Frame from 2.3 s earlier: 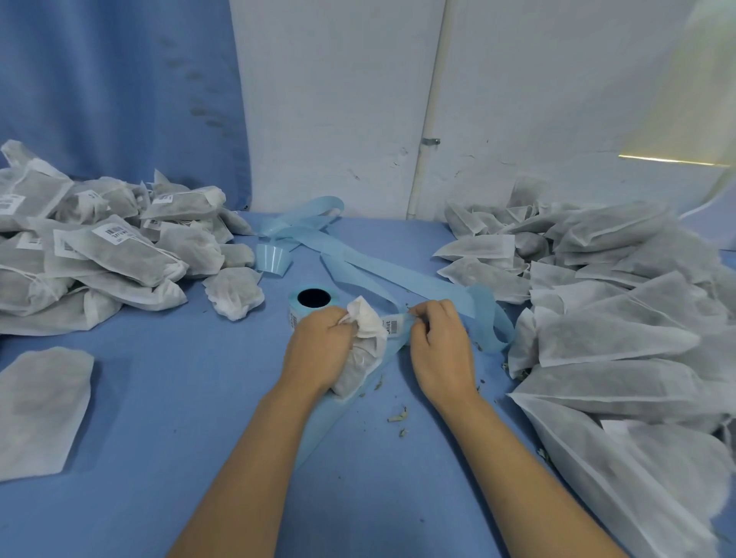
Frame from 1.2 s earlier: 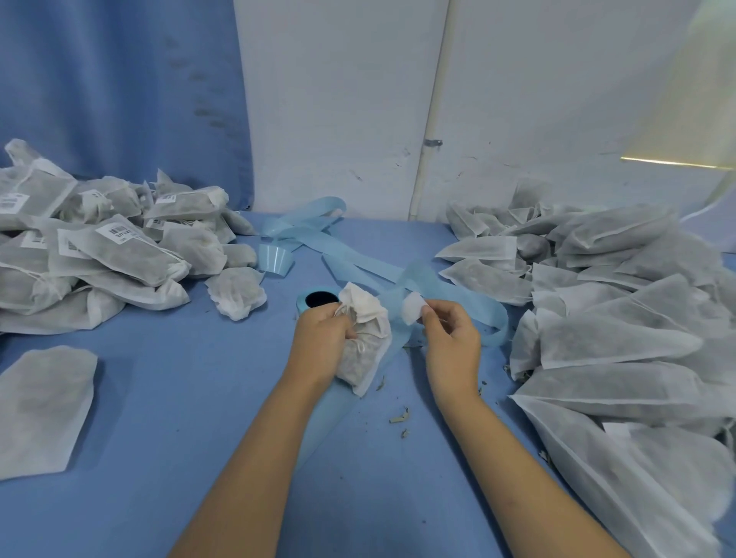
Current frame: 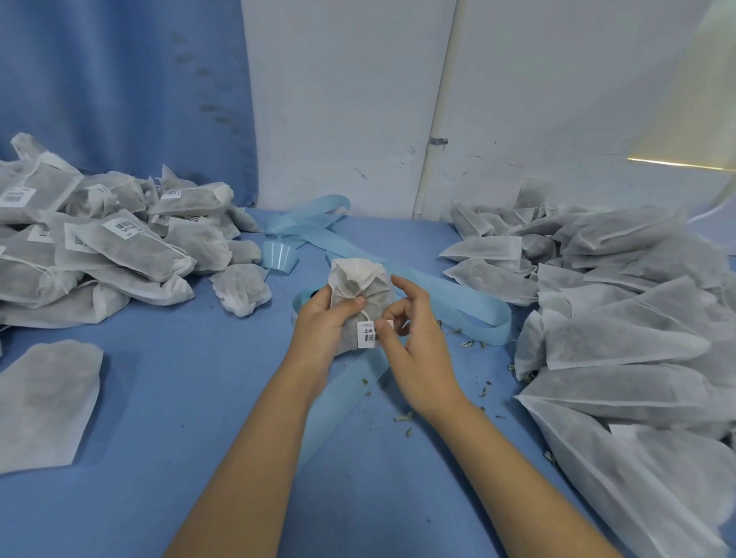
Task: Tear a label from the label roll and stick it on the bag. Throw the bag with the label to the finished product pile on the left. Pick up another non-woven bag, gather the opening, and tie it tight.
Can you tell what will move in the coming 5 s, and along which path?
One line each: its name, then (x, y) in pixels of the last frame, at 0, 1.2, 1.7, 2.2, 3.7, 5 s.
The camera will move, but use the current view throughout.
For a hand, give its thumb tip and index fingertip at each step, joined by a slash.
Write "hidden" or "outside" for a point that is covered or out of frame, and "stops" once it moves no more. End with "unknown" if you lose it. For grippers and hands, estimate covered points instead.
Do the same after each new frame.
white non-woven drawstring bag: (359, 301) (382, 282) (379, 281) (372, 285) (108, 328) (108, 328)
white non-woven drawstring bag: (493, 281) (493, 281) (493, 281) (493, 281) (494, 280) (365, 276)
white barcode label: (369, 334) (396, 302) (391, 304) (386, 306) hidden hidden
left hand: (363, 299)/(366, 286) (386, 303)/(385, 293) (378, 300)/(381, 290) (375, 290)/(379, 293) (422, 275)/(442, 260) (343, 277)/(334, 280)
right hand: (376, 320)/(387, 278) (391, 291)/(386, 297) (401, 290)/(391, 297) (399, 290)/(384, 299) (453, 289)/(462, 288) (415, 303)/(403, 283)

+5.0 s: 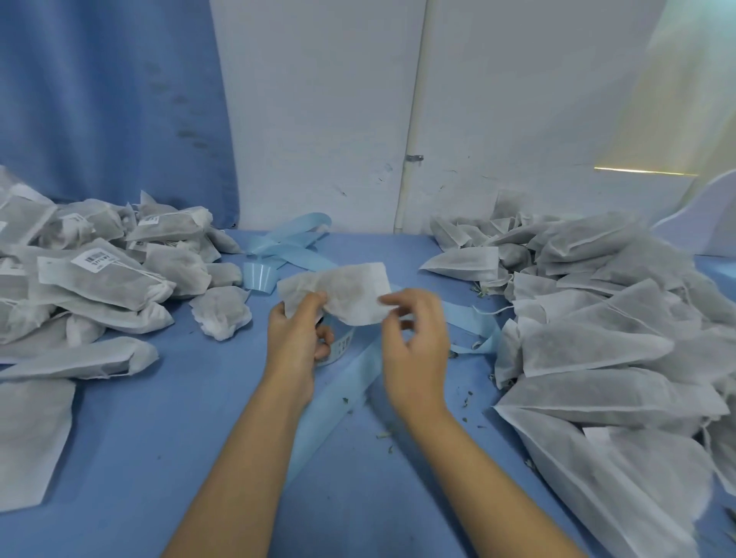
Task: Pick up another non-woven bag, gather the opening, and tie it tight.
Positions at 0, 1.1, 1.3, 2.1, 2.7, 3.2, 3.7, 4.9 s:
white non-woven drawstring bag: (339, 295) (404, 304) (394, 309) (386, 314) (393, 313) (399, 312) (406, 315) (397, 320)
label roll with blue backing strip: (327, 339) (303, 323) (289, 326) (284, 334) stops
left hand: (321, 295)/(313, 300) (310, 329)/(304, 318) (307, 327)/(292, 319) (376, 320)/(380, 341) (366, 343)/(382, 322) (358, 337)/(363, 325) (338, 339)/(340, 328) (367, 345)/(379, 314)
right hand: (391, 318)/(378, 299) (404, 321)/(401, 306) (394, 324)/(388, 308) (387, 319)/(368, 336) (372, 335)/(362, 338) (392, 329)/(386, 325) (399, 330)/(392, 325) (371, 338)/(364, 332)

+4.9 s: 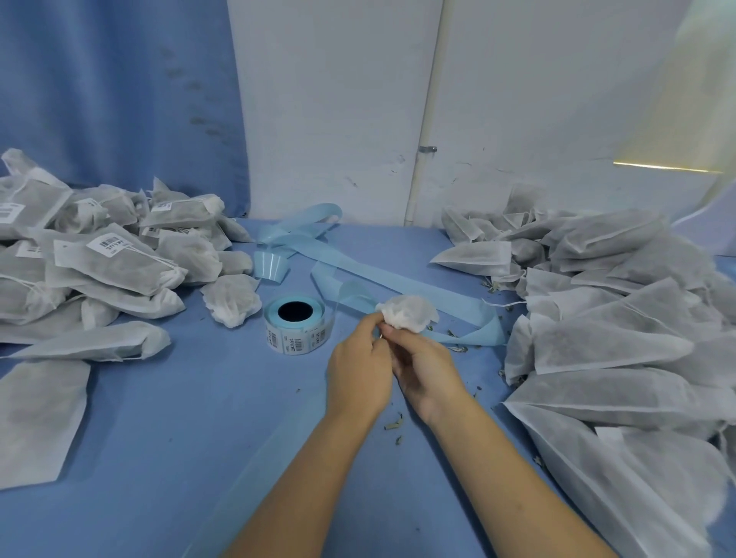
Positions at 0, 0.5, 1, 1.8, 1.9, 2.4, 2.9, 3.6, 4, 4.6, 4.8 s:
white non-woven drawstring bag: (408, 313) (413, 309) (412, 297) (399, 314) (399, 314) (389, 319) (406, 320) (401, 320) (387, 321) (394, 316) (400, 316)
left hand: (377, 337)/(389, 307) (376, 331)/(375, 309) (381, 324)/(377, 336) (383, 322)/(397, 325) (380, 320)/(393, 332) (350, 306)/(355, 321) (352, 308)/(359, 312) (358, 307)/(368, 312) (361, 314)/(370, 314) (354, 311)/(360, 318) (364, 317)/(371, 321)
right hand: (380, 330)/(373, 324) (386, 324)/(380, 321) (411, 309)/(404, 327) (398, 335)/(383, 299) (397, 337)/(382, 304) (379, 342)/(361, 332) (389, 354)/(352, 321) (393, 338)/(370, 321) (392, 344)/(362, 325) (392, 346)/(371, 322) (392, 318)/(380, 309)

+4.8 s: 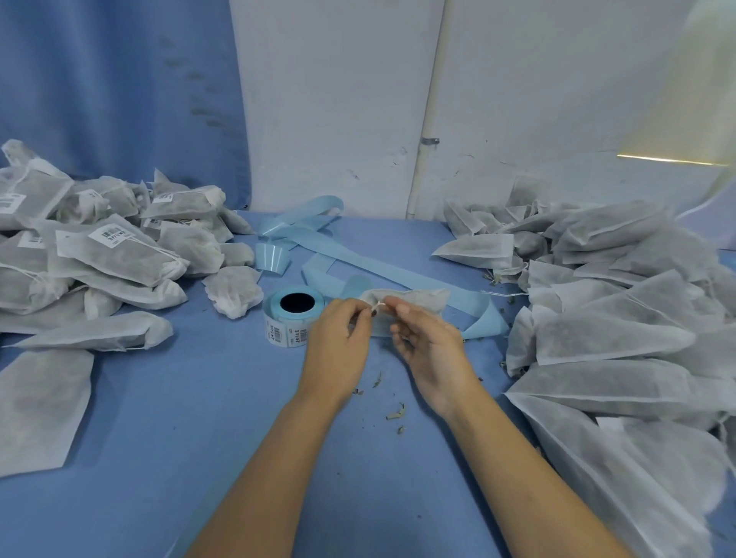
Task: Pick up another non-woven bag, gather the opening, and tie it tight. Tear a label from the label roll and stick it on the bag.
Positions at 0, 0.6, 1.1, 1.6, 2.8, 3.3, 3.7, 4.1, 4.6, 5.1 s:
white non-woven drawstring bag: (403, 307) (398, 313) (387, 314) (378, 307) (353, 289) (346, 301) (366, 317) (381, 319) (364, 320) (367, 325)
left hand: (366, 308)/(373, 312) (371, 307)/(378, 305) (364, 306)/(368, 304) (351, 309)/(354, 281) (379, 289)/(361, 277) (346, 309)/(343, 304) (356, 321)/(355, 333) (384, 333)/(385, 325) (364, 331)/(355, 333) (369, 336)/(366, 335)
right hand: (394, 309)/(383, 300) (392, 308)/(381, 302) (399, 315)/(400, 298) (404, 314)/(405, 295) (384, 306)/(383, 307) (397, 328)/(392, 321) (402, 334)/(394, 322) (397, 317)/(382, 313) (415, 310)/(416, 306) (387, 323)/(387, 304)

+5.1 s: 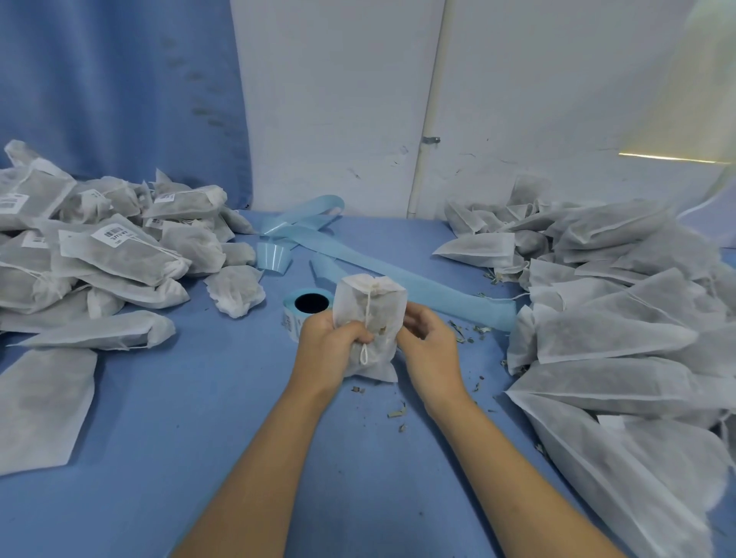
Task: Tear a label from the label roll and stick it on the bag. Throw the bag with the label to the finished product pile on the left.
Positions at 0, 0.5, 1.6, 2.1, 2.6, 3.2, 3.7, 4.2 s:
white non-woven drawstring bag: (368, 323) (364, 319) (352, 306) (356, 307) (356, 307) (378, 287) (377, 288) (350, 260)
white barcode label: (408, 307) (409, 309) (365, 343) (372, 341) (369, 336) (383, 310) (381, 311) (358, 282)
left hand: (370, 335)/(368, 334) (368, 328)/(364, 331) (363, 317)/(364, 303) (365, 309)/(368, 300) (360, 303)/(365, 297) (369, 298)/(383, 304) (367, 298)/(382, 303) (351, 289)/(358, 288)
right hand: (388, 322)/(389, 302) (422, 303)/(418, 302) (372, 325)/(380, 275) (359, 334)/(386, 271) (356, 329)/(409, 278) (395, 301)/(382, 305) (397, 301)/(383, 305) (404, 301)/(399, 304)

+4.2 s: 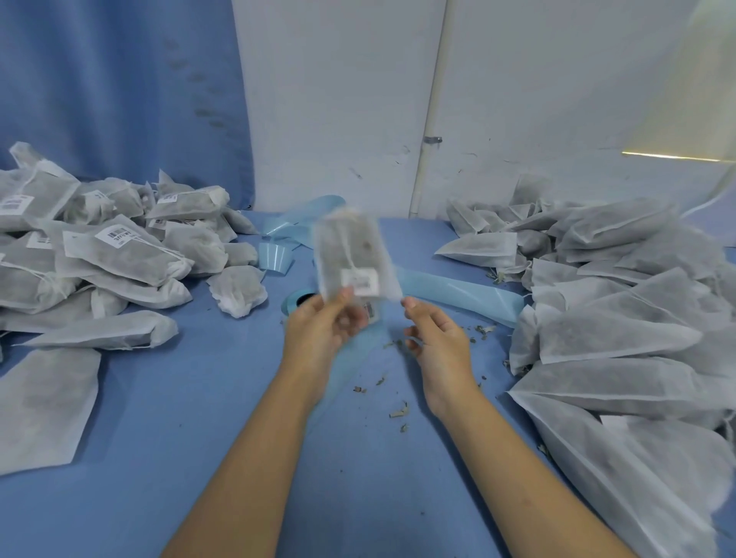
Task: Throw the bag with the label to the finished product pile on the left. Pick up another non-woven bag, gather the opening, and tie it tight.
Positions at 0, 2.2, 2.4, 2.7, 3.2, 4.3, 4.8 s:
white non-woven drawstring bag: (352, 260) (101, 303) stops
white non-woven drawstring bag: (611, 336) (420, 268) (421, 282) (424, 301) (426, 307) (411, 303) (416, 304)
left hand: (352, 288)/(359, 288) (387, 301)/(387, 274) (389, 313)/(398, 290) (384, 304)/(394, 272) (401, 325)/(417, 310) (404, 331)/(410, 333) (404, 334)/(419, 342)

